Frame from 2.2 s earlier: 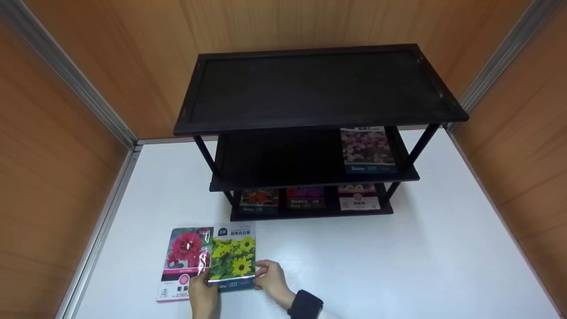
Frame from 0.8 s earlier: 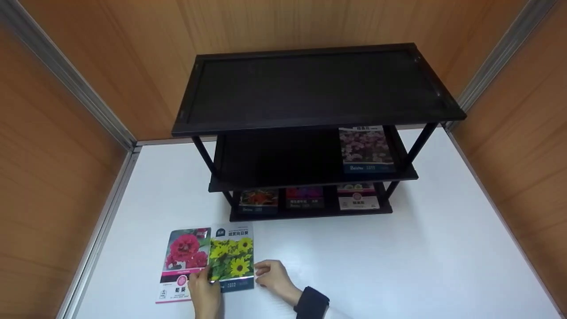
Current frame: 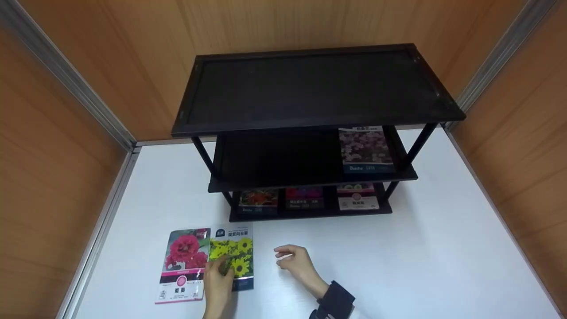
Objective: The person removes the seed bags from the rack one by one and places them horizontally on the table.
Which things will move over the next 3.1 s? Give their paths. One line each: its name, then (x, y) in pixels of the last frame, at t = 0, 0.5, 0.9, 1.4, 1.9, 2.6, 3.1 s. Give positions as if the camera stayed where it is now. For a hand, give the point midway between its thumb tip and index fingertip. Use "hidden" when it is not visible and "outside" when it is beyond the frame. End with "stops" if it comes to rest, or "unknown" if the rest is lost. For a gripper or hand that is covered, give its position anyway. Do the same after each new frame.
left hand: (225, 264) (243, 253) (256, 242) (273, 229) (291, 217) (311, 199) (322, 187)
right hand: (273, 258) (284, 250) (295, 243) (311, 231) (331, 218) (358, 196) (375, 183)

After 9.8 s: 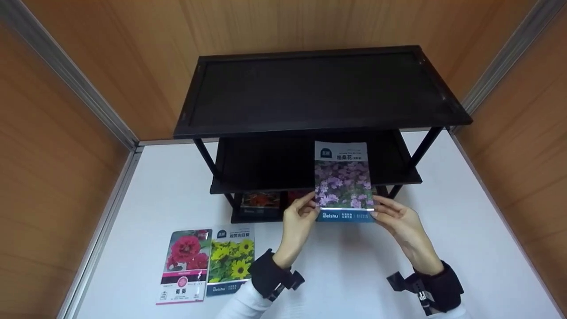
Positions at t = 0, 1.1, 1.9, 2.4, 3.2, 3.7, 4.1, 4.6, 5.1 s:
light purple flower seed bag: (343, 181) (337, 201) (333, 216) (333, 224) (322, 234) (311, 236) (305, 237) (295, 240) (290, 241)
left hand: (313, 201) (305, 222) (302, 238) (302, 245) (292, 255) (283, 257) (278, 258) (269, 261) (263, 262)
right hand: (368, 206) (363, 228) (359, 242) (358, 250) (346, 258) (334, 258) (327, 258) (317, 260) (310, 260)

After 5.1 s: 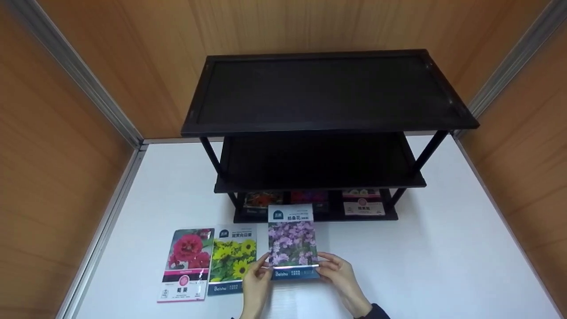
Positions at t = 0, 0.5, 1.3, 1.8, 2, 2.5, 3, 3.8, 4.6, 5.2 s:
light purple flower seed bag: (292, 242) (285, 245) (281, 251) (279, 254) stops
left hand: (265, 262) (258, 266) (254, 269) (252, 272) (253, 273) (254, 274) (254, 275) (252, 265) (249, 234) (249, 213)
right hand: (312, 262) (305, 265) (301, 270) (299, 273) (298, 275) (298, 278) (298, 279) (300, 272) (293, 246) (287, 226)

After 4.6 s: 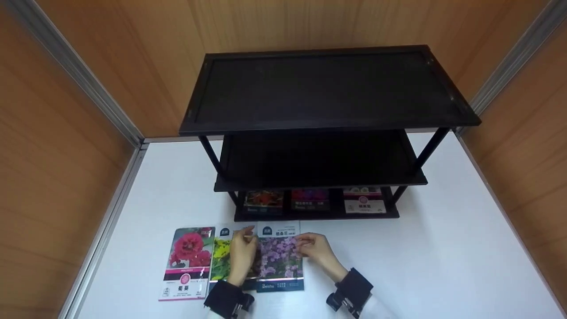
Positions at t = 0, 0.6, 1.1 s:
left hand: (250, 232) (249, 211) (249, 205)
right hand: (293, 244) (288, 224) (283, 213)

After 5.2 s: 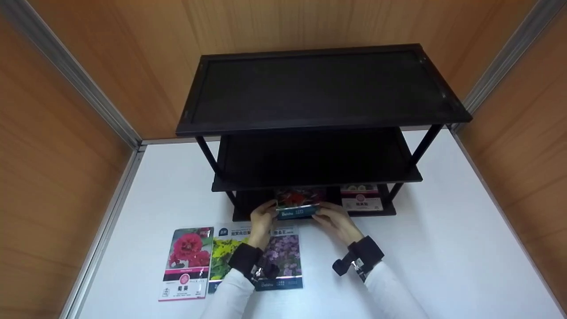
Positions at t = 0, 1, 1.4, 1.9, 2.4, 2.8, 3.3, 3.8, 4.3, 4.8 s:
orange-red flower seed bag: (296, 196) (305, 203) (309, 206) (313, 211) (315, 217) (317, 222) (320, 228) (321, 237) (321, 243) (320, 247)
left hand: (271, 207) (279, 220) (282, 223) (286, 228) (288, 235) (291, 242) (293, 250) (294, 259) (296, 264) (296, 268)
right hand: (314, 210) (325, 223) (328, 227) (331, 233) (334, 240) (336, 248) (338, 256) (340, 264) (340, 269) (339, 272)

